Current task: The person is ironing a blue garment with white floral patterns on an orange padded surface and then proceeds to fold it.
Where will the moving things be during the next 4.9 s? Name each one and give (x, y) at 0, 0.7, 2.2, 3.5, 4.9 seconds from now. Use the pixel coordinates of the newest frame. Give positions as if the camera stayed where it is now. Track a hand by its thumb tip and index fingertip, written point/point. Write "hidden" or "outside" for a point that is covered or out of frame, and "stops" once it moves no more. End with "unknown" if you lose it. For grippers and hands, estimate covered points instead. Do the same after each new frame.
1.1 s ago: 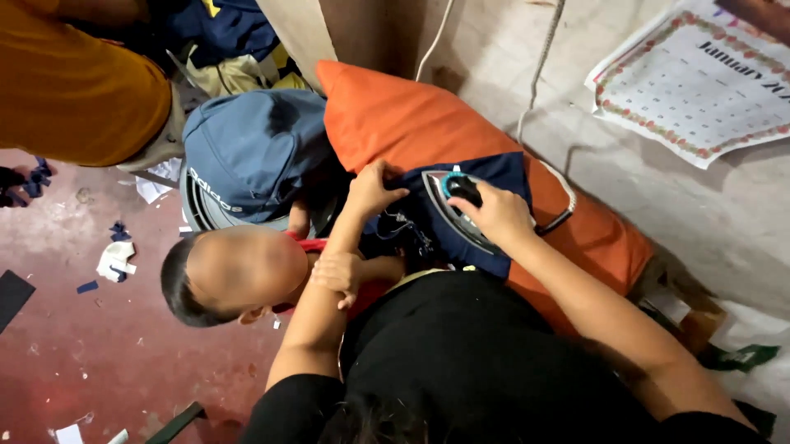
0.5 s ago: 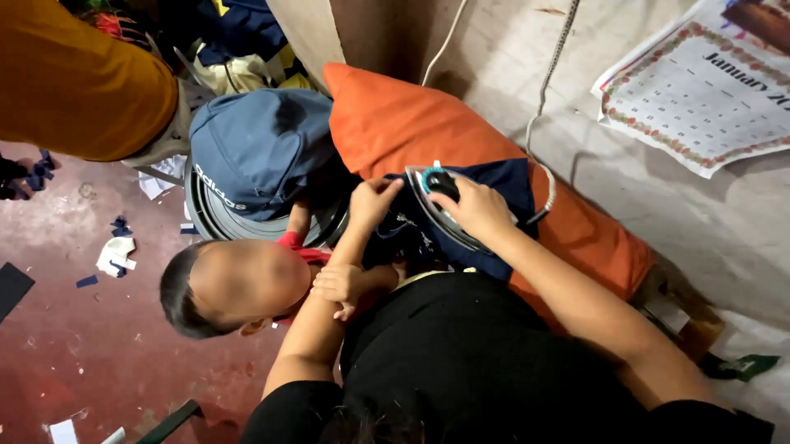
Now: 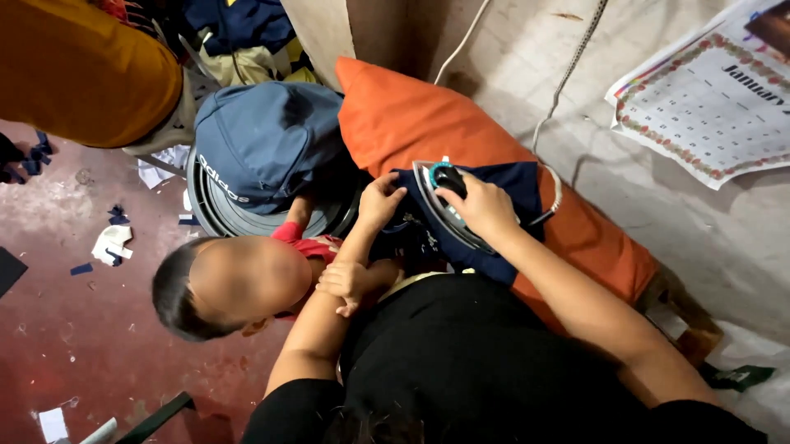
clothes iron with teal dial: (454, 202) (479, 214) (520, 205) (491, 210) (539, 222)
navy garment with white floral pattern: (438, 234) (444, 229) (447, 221) (449, 224) (452, 212)
left hand: (404, 190)/(397, 176) (403, 189)/(399, 175) (400, 191)/(395, 175) (421, 179)/(411, 170) (419, 168)/(419, 165)
right hand: (435, 193)/(460, 187) (462, 213)/(490, 209) (510, 181)/(533, 188) (477, 207)/(502, 200) (530, 224)/(549, 220)

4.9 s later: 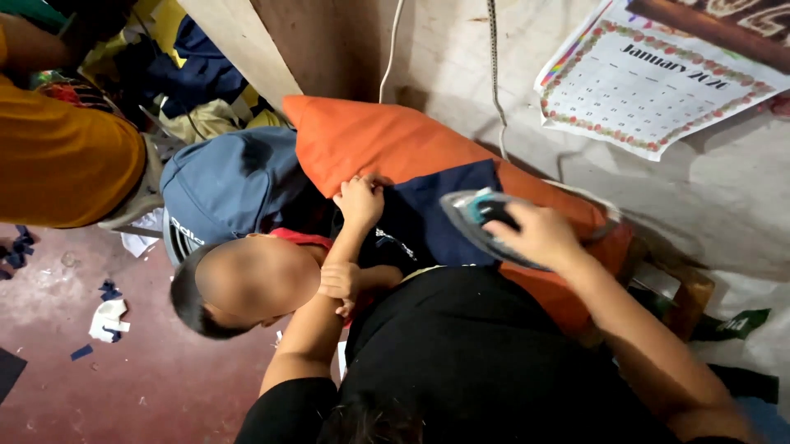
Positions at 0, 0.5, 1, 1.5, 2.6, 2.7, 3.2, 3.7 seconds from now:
clothes iron with teal dial: (494, 223) (451, 217) (457, 200) (542, 220) (663, 313) (661, 325) stops
navy garment with white floral pattern: (422, 224) (418, 233) (419, 231) (435, 229) (457, 260) (462, 261) (363, 230) (392, 226)
left hand: (381, 189)/(381, 186) (377, 192)/(375, 190) (376, 195)/(361, 191) (381, 203)/(368, 206) (452, 217)/(452, 219) (461, 217)/(461, 219) (267, 193)/(285, 180) (342, 141)/(348, 137)
right hand: (490, 224)/(508, 216) (443, 215)/(466, 206) (445, 185)/(472, 184) (543, 190)/(566, 204) (636, 278)/(676, 275) (569, 275)/(595, 250) (475, 301)/(464, 262) (505, 224)/(500, 195)

